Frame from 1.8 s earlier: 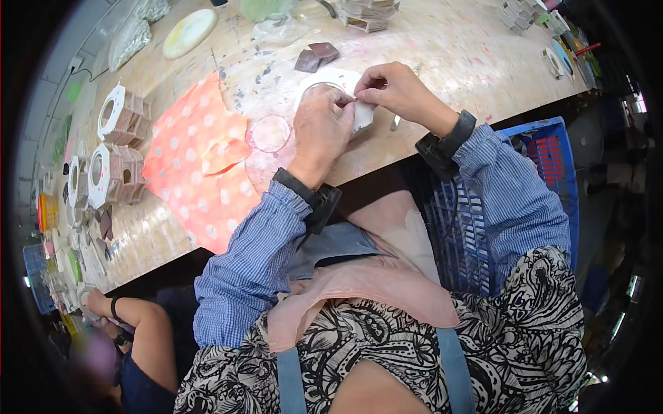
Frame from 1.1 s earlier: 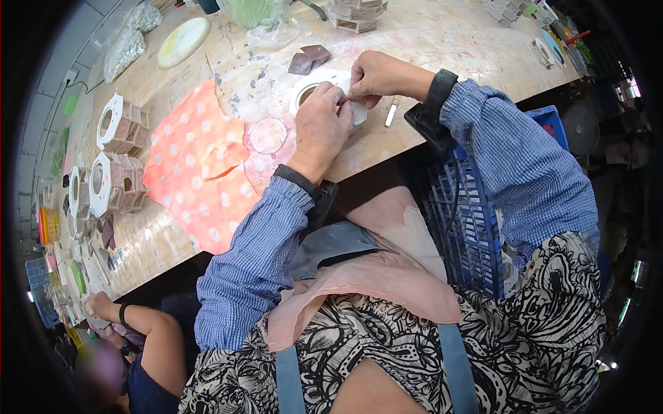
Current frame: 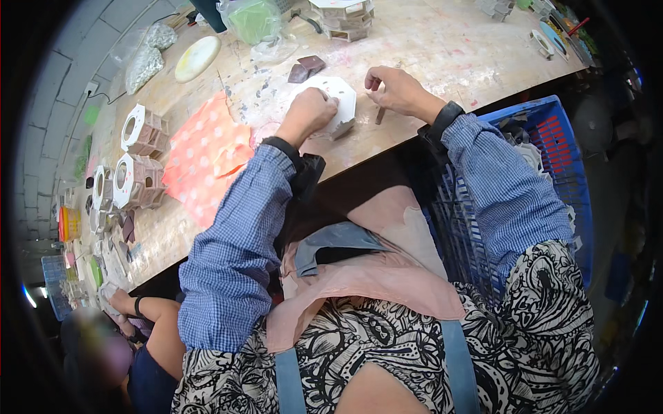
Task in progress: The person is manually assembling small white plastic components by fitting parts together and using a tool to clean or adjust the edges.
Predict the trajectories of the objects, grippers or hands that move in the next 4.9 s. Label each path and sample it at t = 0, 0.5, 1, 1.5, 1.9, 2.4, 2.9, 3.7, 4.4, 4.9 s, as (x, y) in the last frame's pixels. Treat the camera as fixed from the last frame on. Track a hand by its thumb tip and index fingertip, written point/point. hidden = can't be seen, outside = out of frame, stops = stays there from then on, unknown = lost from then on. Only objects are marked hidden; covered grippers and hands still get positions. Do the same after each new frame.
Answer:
yellow craft knife: (382, 109) (382, 109) (387, 91) (367, 48) (350, 53) (343, 59) (340, 65) (365, 66) (358, 65) (336, 74)
right hand: (372, 91)/(374, 86) (334, 89)/(340, 80) (385, 107)/(381, 103) (367, 19)/(375, 38) (357, 18)/(360, 52) (341, 30)/(341, 58) (329, 45)/(332, 72) (382, 31)/(374, 65) (372, 32)/(364, 66) (323, 57)/(330, 82)

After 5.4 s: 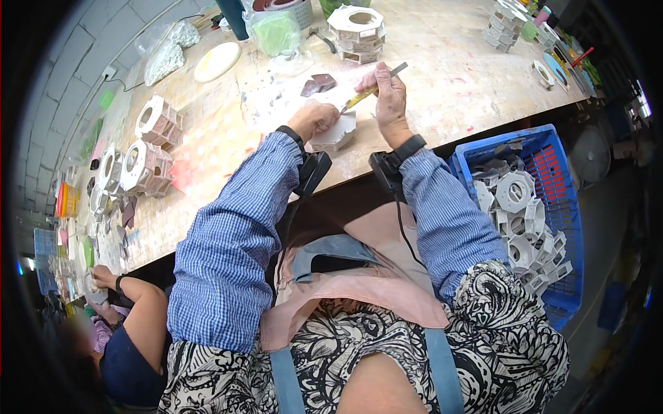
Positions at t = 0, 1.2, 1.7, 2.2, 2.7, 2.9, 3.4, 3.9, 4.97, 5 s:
white octagonal plastic housing: (333, 125) (319, 125) stops
yellow craft knife: (373, 88) (379, 109) stops
orange polka-dot fabric scrap: hidden (239, 155) (233, 181) (243, 193) (221, 168) (218, 171) (208, 181) stops
small orange fabric piece: hidden hidden hidden hidden (268, 162) (270, 163) (265, 178) (275, 188) (281, 200) (281, 200)
left hand: (335, 119)/(331, 124) (243, 162)/(233, 158) (218, 161)/(226, 148) (249, 171)/(254, 173) (221, 159)/(227, 159) (226, 154)/(218, 148) (255, 178)/(260, 174) (264, 181)/(276, 181) (271, 189)/(282, 199) (273, 190)/(283, 200)
right hand: (386, 62)/(371, 85) (274, 146)/(270, 137) (250, 164)/(250, 161) (255, 177)/(261, 170) (266, 153)/(264, 153) (271, 158)/(265, 156) (273, 170)/(270, 165) (284, 178)/(275, 174) (287, 196)/(285, 193) (287, 197)/(285, 193)

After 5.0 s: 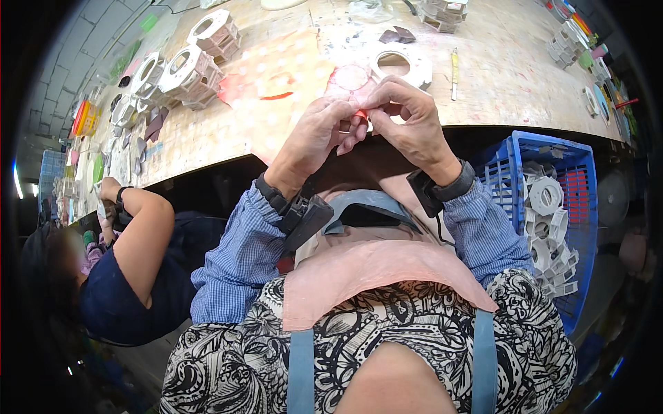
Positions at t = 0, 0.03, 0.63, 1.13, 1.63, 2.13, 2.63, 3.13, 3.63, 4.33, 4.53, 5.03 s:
small orange fabric piece: (362, 115) (361, 115) (359, 111) (362, 114) (361, 117) (363, 117) (366, 112) (371, 103) (369, 109) (368, 116) (371, 115) (380, 115)
left hand: (354, 101)/(361, 114) (355, 102)/(362, 117) (355, 103)/(359, 120) (358, 111)/(359, 124) (359, 113)/(360, 126) (358, 115)/(359, 114) (362, 107)/(364, 107) (369, 103)/(370, 102) (364, 108)/(367, 106) (367, 117)/(368, 116) (367, 108)/(366, 109) (374, 108)/(374, 110)
right hand: (369, 112)/(368, 108) (369, 113)/(368, 109) (368, 110)/(370, 105) (367, 115)/(367, 110) (367, 116)/(369, 111) (371, 109)/(370, 111) (372, 105)/(366, 106) (378, 102)/(379, 103) (377, 105)/(376, 106) (366, 116)/(365, 126) (379, 104)/(371, 108) (387, 107)/(382, 107)

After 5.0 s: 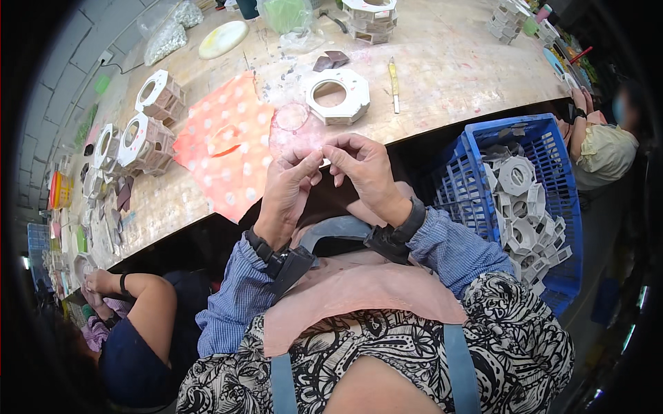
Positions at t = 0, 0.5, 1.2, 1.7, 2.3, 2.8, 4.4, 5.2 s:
orange polka-dot fabric scrap: (224, 140) (224, 140) (224, 140) (224, 140) (224, 140) (224, 140) (257, 140) (275, 172)
small orange fabric piece: (324, 157) (361, 75) hidden hidden hidden hidden hidden hidden
left hand: (317, 152)/(319, 152) (338, 117)/(333, 122) (329, 121)/(325, 125) (321, 126)/(318, 130) (316, 128)/(312, 135) (323, 121)/(319, 128) (230, 161)/(229, 157) (259, 160)/(261, 163)
right hand: (329, 149)/(325, 149) (364, 74)/(365, 73) (363, 88)/(361, 83) (357, 81)/(361, 82) (362, 83)/(364, 80) (354, 84)/(359, 84) (248, 144)/(262, 146) (265, 167)/(280, 166)

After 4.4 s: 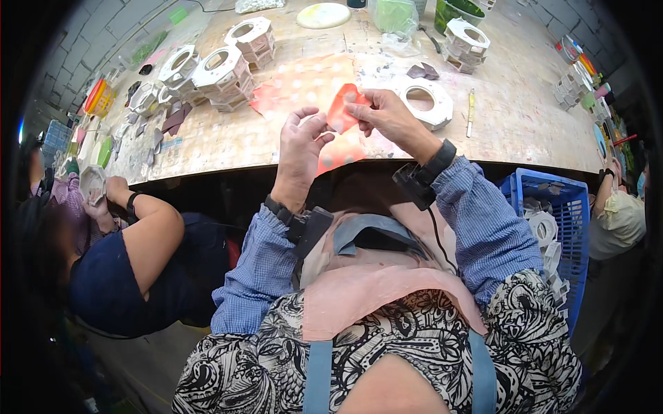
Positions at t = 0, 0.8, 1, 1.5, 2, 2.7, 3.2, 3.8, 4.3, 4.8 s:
orange polka-dot fabric scrap: (345, 109) (355, 142) (360, 144) (356, 141) (361, 133) (369, 120) (356, 135) (319, 116) (326, 113) (326, 113)
small orange fabric piece: hidden hidden hidden hidden hidden hidden hidden (370, 123) (366, 122) (368, 136)
left hand: (321, 114)/(319, 111) (352, 122)/(350, 127) (355, 122)/(352, 132) (349, 113)/(355, 121) (340, 108)/(343, 115) (331, 92)/(323, 85) (352, 127)/(353, 127) (323, 112)/(330, 117) (348, 128)/(344, 129) (362, 133)/(360, 128)
right hand: (344, 106)/(351, 114) (356, 130)/(366, 136) (358, 129)/(370, 132) (361, 134)/(363, 130) (358, 139)/(359, 140) (377, 113)/(375, 114) (364, 131)/(368, 131) (375, 118)/(373, 117) (373, 120)/(370, 117) (378, 131)/(371, 128)

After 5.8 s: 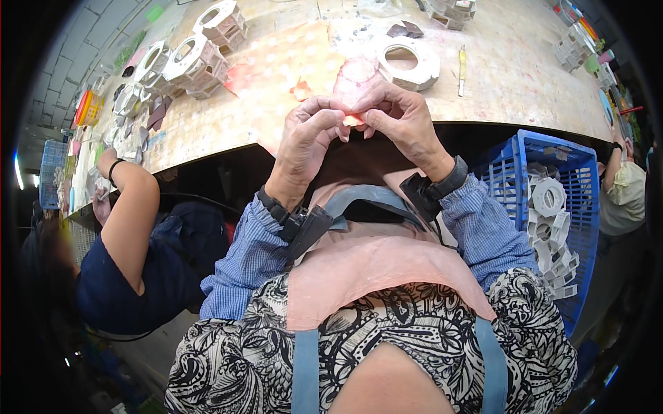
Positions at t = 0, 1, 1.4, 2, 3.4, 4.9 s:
small orange fabric piece: (353, 120) (357, 118) (358, 118) (351, 123) (362, 123) (364, 98)
left hand: (339, 112)/(344, 105) (344, 118)/(348, 114) (354, 121)/(355, 118) (350, 124)/(350, 118) (357, 117)/(357, 119) (360, 96)/(368, 98)
right hand: (369, 110)/(360, 108) (365, 113)/(362, 109) (361, 115)/(363, 110) (357, 122)/(356, 117) (370, 117)/(373, 100) (375, 96)/(371, 91)

